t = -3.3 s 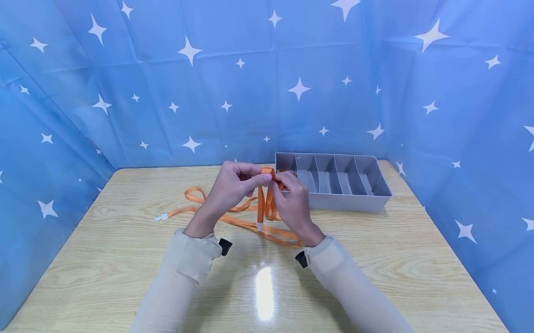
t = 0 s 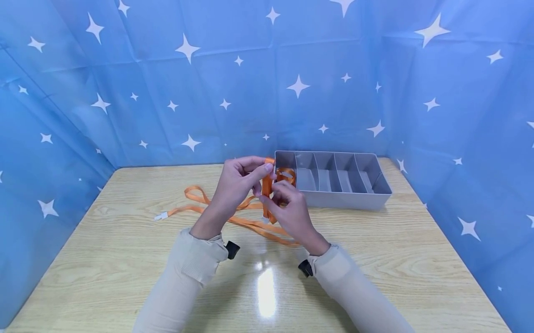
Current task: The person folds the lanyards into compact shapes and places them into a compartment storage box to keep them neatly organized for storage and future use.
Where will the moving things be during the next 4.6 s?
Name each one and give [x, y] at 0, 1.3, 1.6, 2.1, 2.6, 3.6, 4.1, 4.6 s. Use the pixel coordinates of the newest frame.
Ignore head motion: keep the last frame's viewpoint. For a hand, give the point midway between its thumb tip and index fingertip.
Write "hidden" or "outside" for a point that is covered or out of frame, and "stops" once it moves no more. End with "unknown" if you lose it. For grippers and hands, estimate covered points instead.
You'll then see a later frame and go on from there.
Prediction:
orange lanyard with white clip: [268, 189] [266, 189] [265, 187] [265, 184] [270, 184] [279, 191] [286, 187] [289, 184]
left hand: [279, 167] [272, 159] [267, 155] [260, 151] [260, 158] [278, 182] [286, 187] [288, 191]
right hand: [268, 197] [270, 203] [271, 203] [272, 202] [275, 197] [284, 183] [292, 176] [295, 171]

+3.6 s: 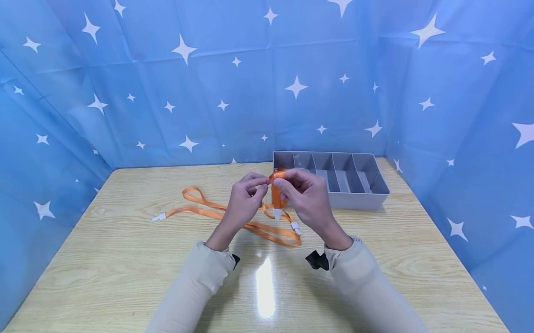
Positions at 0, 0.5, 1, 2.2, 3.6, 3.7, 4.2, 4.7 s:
orange lanyard with white clip: [277, 191] [284, 188] [287, 185] [287, 181] [287, 179] [287, 179] [285, 175] [281, 175]
left hand: [276, 183] [284, 188] [286, 191] [294, 198] [287, 195] [287, 194] [283, 185] [279, 181]
right hand: [282, 183] [289, 176] [292, 172] [298, 168] [306, 169] [306, 170] [302, 169] [289, 180]

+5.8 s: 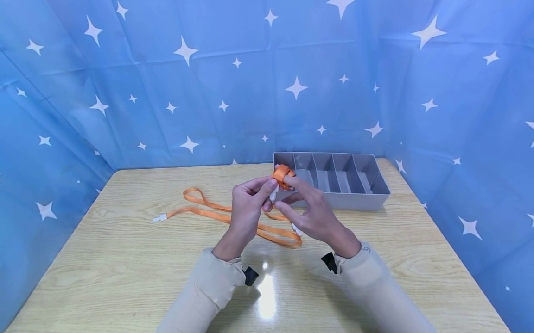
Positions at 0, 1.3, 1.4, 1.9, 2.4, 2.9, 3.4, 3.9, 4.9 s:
orange lanyard with white clip: [282, 177] [274, 170] [274, 170] [275, 168] [287, 168] [299, 172] [305, 173] [307, 176] [310, 184]
left hand: [283, 180] [282, 179] [282, 178] [284, 175] [295, 174] [308, 176] [313, 177] [312, 185] [319, 180]
right hand: [283, 193] [287, 190] [287, 191] [291, 195] [321, 179] [344, 169] [348, 173] [346, 176] [345, 177]

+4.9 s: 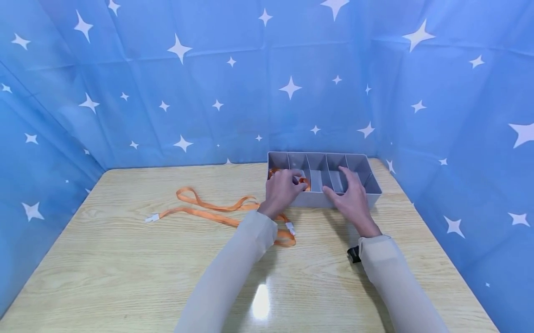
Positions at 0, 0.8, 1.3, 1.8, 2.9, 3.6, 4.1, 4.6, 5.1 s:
left hand: [313, 179] [288, 178] [274, 178] [261, 188] [246, 204] [243, 209] [245, 211] [245, 211] [241, 198]
right hand: [339, 176] [338, 175] [317, 179] [287, 202] [276, 212] [278, 220] [276, 224] [279, 216] [282, 217]

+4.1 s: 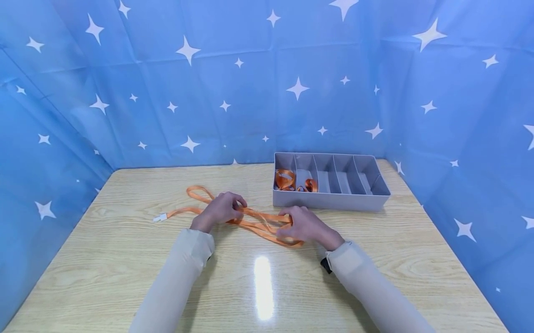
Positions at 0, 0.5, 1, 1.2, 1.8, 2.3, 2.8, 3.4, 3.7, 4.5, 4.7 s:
orange lanyard with white clip: [244, 209] [246, 210] [250, 201] [251, 194] [253, 182] [255, 172] [263, 171] [273, 176] [275, 178] [288, 177] [292, 182]
left hand: [252, 212] [252, 212] [248, 199] [247, 191] [250, 176] [250, 167] [257, 161] [267, 157] [267, 161] [274, 158] [276, 157]
right hand: [283, 225] [286, 217] [289, 218] [291, 219] [288, 215] [286, 205] [280, 206] [280, 204] [271, 206] [277, 201] [278, 200]

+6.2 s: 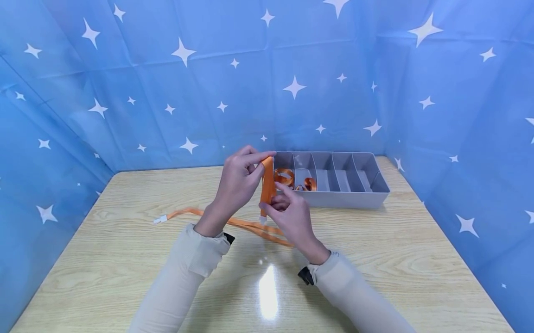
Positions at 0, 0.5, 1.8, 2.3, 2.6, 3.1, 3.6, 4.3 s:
orange lanyard with white clip: [268, 185] [269, 184] [270, 182] [265, 186] [265, 190] [274, 194] [281, 194] [287, 190]
left hand: [277, 158] [277, 158] [279, 155] [271, 151] [266, 150] [265, 157] [276, 167] [286, 178]
right hand: [272, 193] [267, 194] [268, 197] [265, 206] [267, 211] [275, 209] [282, 201] [293, 182]

